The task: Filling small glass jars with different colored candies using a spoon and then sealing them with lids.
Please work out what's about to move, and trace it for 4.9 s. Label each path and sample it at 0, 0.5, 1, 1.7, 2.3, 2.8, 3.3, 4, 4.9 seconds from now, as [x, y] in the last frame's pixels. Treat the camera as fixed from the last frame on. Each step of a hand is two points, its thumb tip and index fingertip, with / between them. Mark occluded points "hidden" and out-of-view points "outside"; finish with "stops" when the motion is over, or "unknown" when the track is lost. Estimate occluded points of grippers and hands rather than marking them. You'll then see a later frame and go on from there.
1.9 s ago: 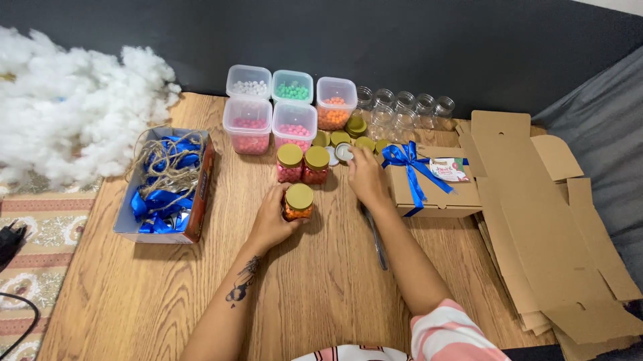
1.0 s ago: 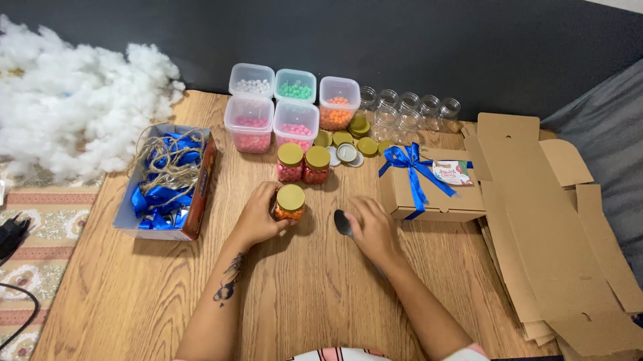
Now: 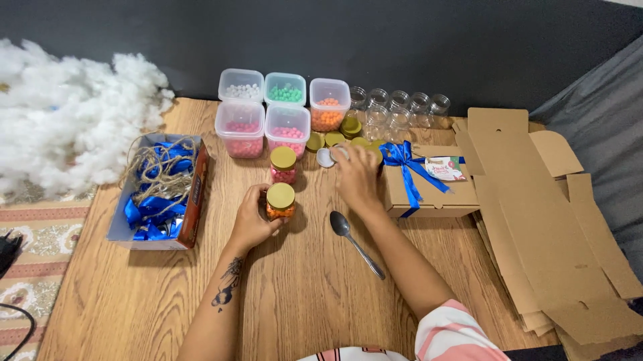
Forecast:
gold-lidded jar of orange candies: [280, 202] [278, 196] [310, 183] [342, 177] stops
gold-lidded jar of red candies: [343, 165] [369, 156] stops
gold-lidded jar of pink candies: [283, 164] [312, 176] [361, 188] [373, 184] stops
small open glass jar: [398, 123] [398, 123] [398, 123] [398, 123] [398, 123] [402, 124] [324, 178] [288, 198] [285, 196]
plastic tub of light pink candies: [287, 127] [287, 127] [287, 127] [287, 127] [287, 127] [287, 127] [287, 127] [283, 133] [288, 141]
left hand: [286, 223]/[271, 190] [285, 215]/[267, 176] [311, 203]/[304, 168] [297, 201]/[299, 181] [295, 205]/[295, 193] [298, 206]/[299, 191] [280, 194]/[274, 170] [294, 214]/[279, 183] [301, 217]/[280, 174]
right hand: [338, 166]/[331, 150] [311, 186]/[315, 173] [363, 196]/[365, 182] [358, 229]/[353, 224] [366, 192]/[359, 186] [407, 133]/[403, 127] [334, 190]/[333, 189] [278, 137]/[268, 125] [270, 111]/[279, 73]

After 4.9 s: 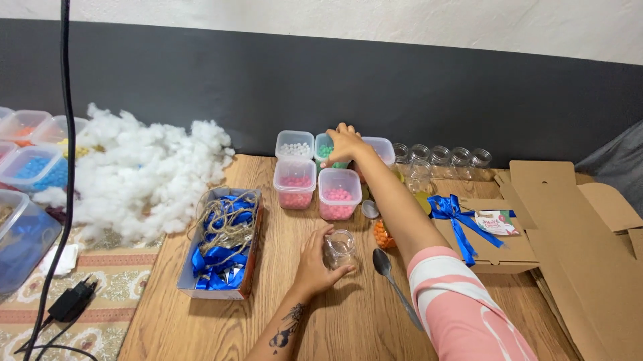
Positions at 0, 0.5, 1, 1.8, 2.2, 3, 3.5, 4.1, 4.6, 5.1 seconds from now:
small open glass jar: [339, 249] [338, 247] [328, 237] [331, 236] [331, 236] [331, 236] [331, 236] [331, 236] [321, 238] [318, 240]
plastic tub of green candies: [328, 151] [331, 149] [386, 223] [371, 265] [368, 260] [379, 266] [385, 266] [380, 260] stops
translucent plastic tub lid: [328, 146] [331, 143] [389, 210] [367, 259] [361, 251] [374, 257] [426, 222] [363, 217] [368, 229] [361, 228]
left hand: [354, 271]/[333, 227] [346, 266]/[333, 230] [336, 254]/[318, 223] [371, 289]/[348, 235] [378, 287]/[342, 232] [373, 293]/[362, 249] [378, 298]/[353, 243] [328, 251]/[307, 230] [334, 250]/[304, 221] [338, 249]/[306, 225]
right hand: [321, 167]/[328, 133] [330, 167]/[330, 125] [397, 249]/[378, 185] [367, 299]/[353, 231] [343, 260]/[349, 235] [354, 253]/[361, 241] [452, 209]/[444, 211] [370, 217]/[369, 212] [375, 226]/[371, 214] [404, 290]/[397, 287]

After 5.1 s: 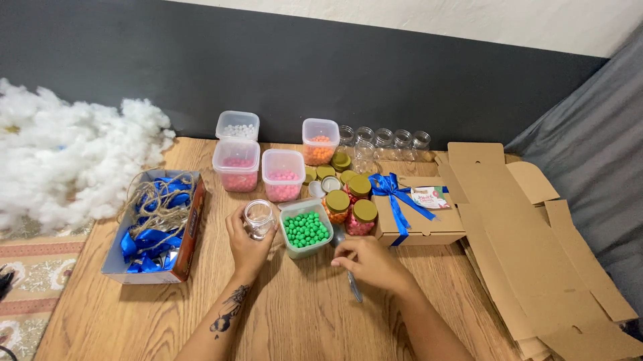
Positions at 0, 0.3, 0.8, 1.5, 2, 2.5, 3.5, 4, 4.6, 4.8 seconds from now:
small open glass jar: [258, 219] [262, 219] [271, 223] [270, 227] stops
metal spoon: [348, 267] [345, 261] [353, 270] [385, 203] [326, 193] [316, 202] [324, 201] [314, 190] [322, 201] [323, 202]
left hand: [279, 227]/[246, 205] [274, 230]/[248, 205] [284, 233]/[259, 207] [286, 236]/[260, 208] [286, 235]/[253, 204] [285, 238]/[258, 206] [284, 239]/[261, 211] stops
right hand: [337, 261]/[332, 259] [348, 280]/[354, 278] [366, 282]/[370, 284] [397, 189]/[408, 173] [330, 172]/[329, 170] [321, 177]/[321, 175] [337, 172]/[337, 171] [339, 180]/[342, 178] [331, 178]/[328, 179] [336, 176]/[333, 175]

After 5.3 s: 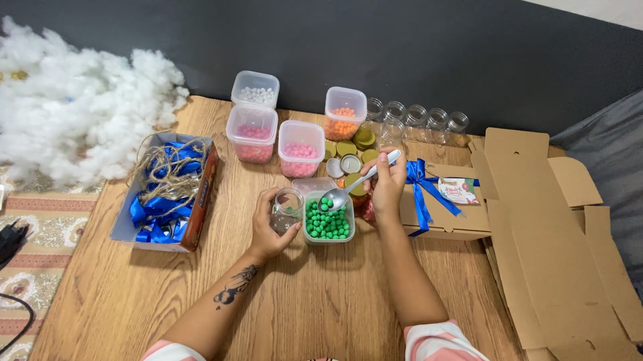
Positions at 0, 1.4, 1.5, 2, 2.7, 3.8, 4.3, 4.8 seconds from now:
metal spoon: [360, 180] [341, 192] [340, 192] [346, 191] [358, 189] [353, 181] [352, 198] [344, 194]
right hand: [385, 154]/[385, 150] [354, 162]/[349, 162] [351, 163]/[348, 164] [364, 160]/[359, 159] [381, 176]/[375, 172] [389, 164]/[384, 156] [368, 185]/[356, 180] [364, 163]/[355, 163]

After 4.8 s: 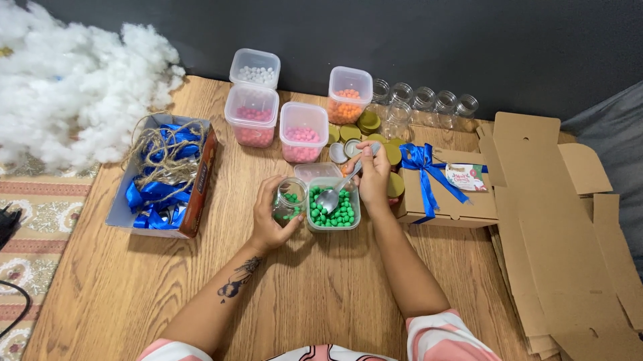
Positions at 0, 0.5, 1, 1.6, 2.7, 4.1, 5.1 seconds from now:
metal spoon: [348, 178] [364, 170] [359, 180] [355, 175] [351, 177] [347, 177] [347, 168]
right hand: [369, 146]/[360, 146] [398, 140]/[391, 138] [375, 157]/[365, 161] [381, 144]/[371, 147] [368, 147]/[359, 153] [361, 151]/[353, 158] [381, 150]/[373, 150]

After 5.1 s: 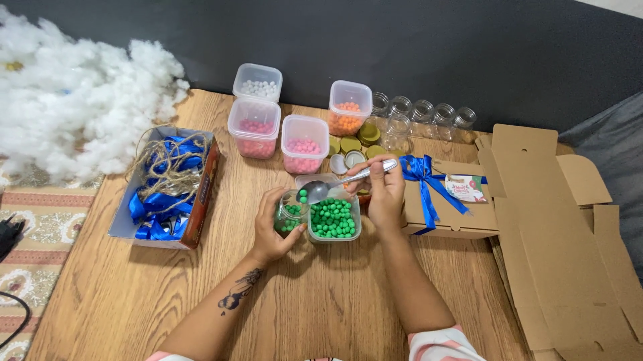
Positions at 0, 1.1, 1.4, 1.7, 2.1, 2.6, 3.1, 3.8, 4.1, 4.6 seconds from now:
metal spoon: [348, 179] [348, 192] [359, 188] [343, 182] [354, 191] [354, 188] [353, 179] [350, 187] [349, 188] [366, 180]
right hand: [382, 161]/[373, 162] [371, 158]/[362, 163] [388, 155]/[378, 158] [378, 168]/[372, 169] [367, 167]/[359, 174] [380, 157]/[369, 161] [393, 159]/[383, 157] [368, 161]/[360, 167] [375, 157]/[366, 158] [401, 153]/[391, 151]

